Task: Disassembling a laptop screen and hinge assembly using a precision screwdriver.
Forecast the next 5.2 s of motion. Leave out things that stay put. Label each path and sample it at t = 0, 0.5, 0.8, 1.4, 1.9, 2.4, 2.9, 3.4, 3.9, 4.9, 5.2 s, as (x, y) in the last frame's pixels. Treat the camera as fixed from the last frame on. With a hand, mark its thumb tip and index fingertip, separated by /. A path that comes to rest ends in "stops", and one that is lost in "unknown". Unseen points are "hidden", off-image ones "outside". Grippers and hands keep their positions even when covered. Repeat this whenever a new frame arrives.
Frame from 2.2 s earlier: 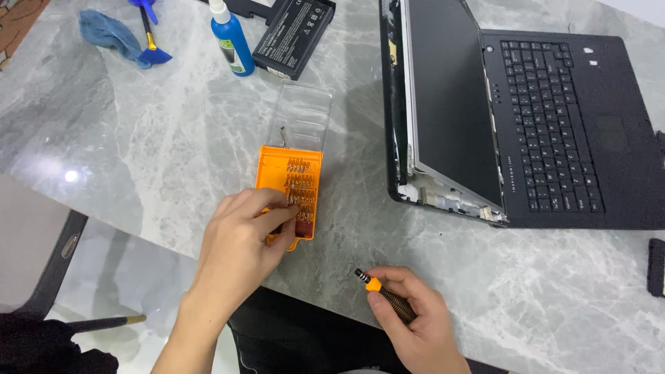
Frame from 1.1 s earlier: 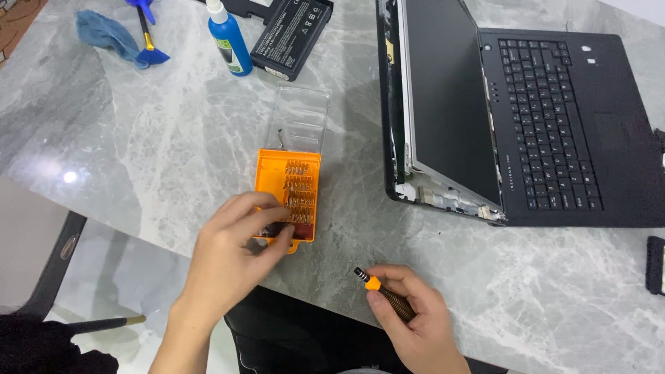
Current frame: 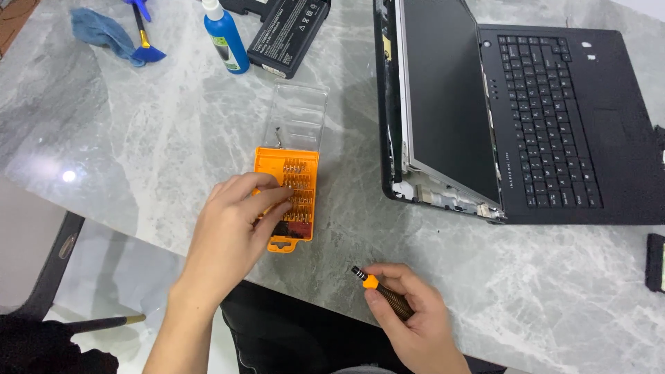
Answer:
orange bit case with clear lid: (286, 188) (286, 188) (286, 188) (286, 188) (286, 188) (288, 189) (294, 189) (297, 195) stops
small metal screwdriver bit: hidden hidden hidden hidden hidden hidden hidden hidden hidden (339, 238) (373, 263)
left hand: (286, 206)/(291, 197) (283, 208)/(287, 200) (269, 212)/(275, 202) (277, 228)/(279, 213) (277, 226)/(284, 216) (278, 226)/(286, 211) (291, 226)/(295, 212) (298, 235)/(300, 221) (300, 225)/(298, 219) (337, 245)/(340, 241) (373, 273)/(376, 258)

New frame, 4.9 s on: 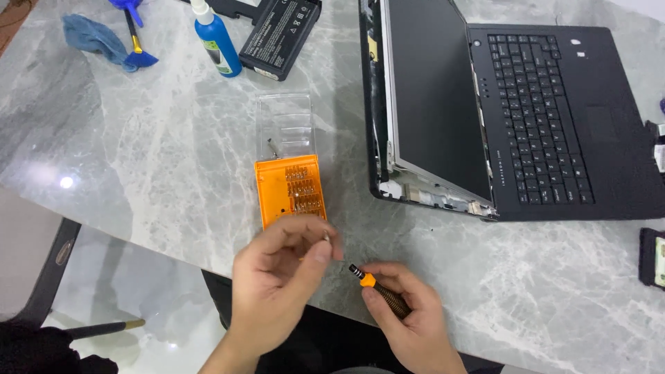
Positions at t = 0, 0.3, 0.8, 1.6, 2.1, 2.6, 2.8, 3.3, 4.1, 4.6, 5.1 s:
small metal screwdriver bit: (327, 238) (359, 261) (364, 280) hidden hidden hidden hidden hidden hidden hidden hidden
left hand: (326, 245)/(328, 240) (360, 272)/(362, 257) (362, 279)/(369, 273) (293, 230)/(295, 225) (298, 237)/(293, 225) (296, 236)/(295, 225) (296, 241)/(298, 229) (297, 242)/(299, 228) (303, 242)/(299, 229) (301, 236)/(298, 223) (314, 234)/(313, 220)

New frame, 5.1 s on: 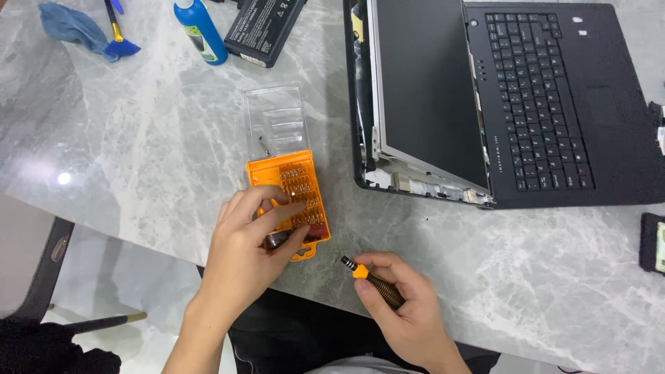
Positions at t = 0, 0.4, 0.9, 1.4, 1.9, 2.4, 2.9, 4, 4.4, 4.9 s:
orange and black precision screwdriver: (373, 282) (374, 282) (375, 282) (388, 276) (463, 302) (470, 299) (464, 305) (412, 275) stops
small metal screwdriver bit: hidden hidden hidden (334, 231) (440, 280) (451, 288) hidden hidden hidden hidden
left hand: (305, 226)/(304, 212) (313, 212)/(312, 211) (311, 197)/(309, 205) (321, 228)/(327, 229) (431, 284)/(440, 256) (445, 294)/(451, 265) (448, 301)/(462, 302) (308, 204)/(315, 204) (315, 202)/(317, 199) (313, 215)/(318, 213)
right hand: (358, 282)/(352, 264) (358, 282)/(352, 264) (360, 283)/(353, 264) (374, 276)/(367, 258) (430, 290)/(436, 270) (446, 296)/(441, 266) (439, 298)/(436, 275) (392, 271)/(391, 255) (396, 276)/(396, 258) (396, 275)/(396, 257)

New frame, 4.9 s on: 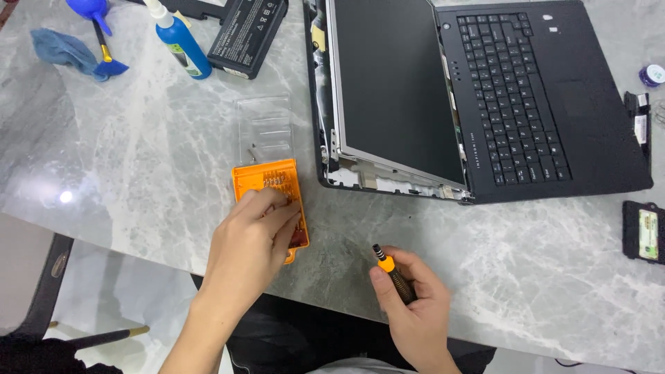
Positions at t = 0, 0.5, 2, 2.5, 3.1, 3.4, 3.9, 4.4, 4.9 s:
left hand: (292, 217)/(298, 215) (258, 221)/(262, 208) (259, 210)/(258, 204) (247, 209)/(253, 204) (247, 214)/(255, 208) (249, 217)/(256, 209) (254, 217)/(260, 212) (252, 213)/(262, 209) (262, 214)/(268, 207)

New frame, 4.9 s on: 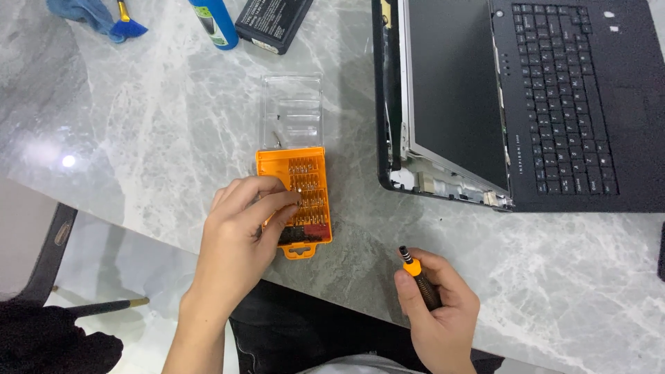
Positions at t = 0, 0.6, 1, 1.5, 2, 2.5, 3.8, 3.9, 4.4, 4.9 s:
left hand: (291, 206)/(298, 199) (301, 234)/(301, 215) (286, 232)/(297, 216) (293, 233)/(299, 227) (287, 232)/(302, 228) (288, 198)/(290, 187) (284, 176)/(296, 168) (285, 175)/(295, 169) (273, 174)/(292, 166) (269, 171)/(288, 166)

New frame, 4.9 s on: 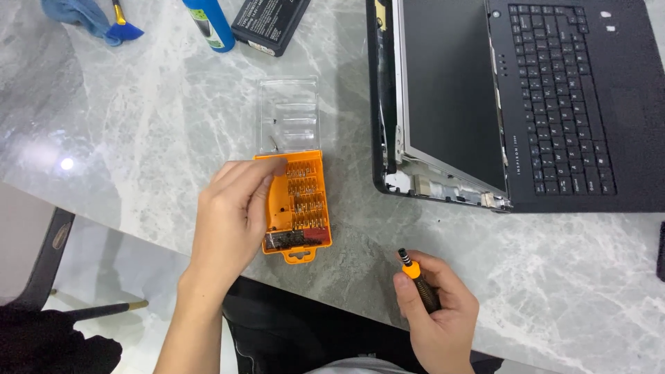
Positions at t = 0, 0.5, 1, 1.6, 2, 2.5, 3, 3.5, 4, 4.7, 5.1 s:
left hand: (265, 175)/(285, 170) (260, 178)/(287, 170) (288, 184)/(304, 172) (275, 184)/(305, 169) (272, 180)/(305, 168) (280, 177)/(313, 167) (291, 197)/(304, 177) (287, 198)/(301, 178) (281, 196)/(293, 177) (302, 201)/(308, 191) (304, 198)/(308, 190)

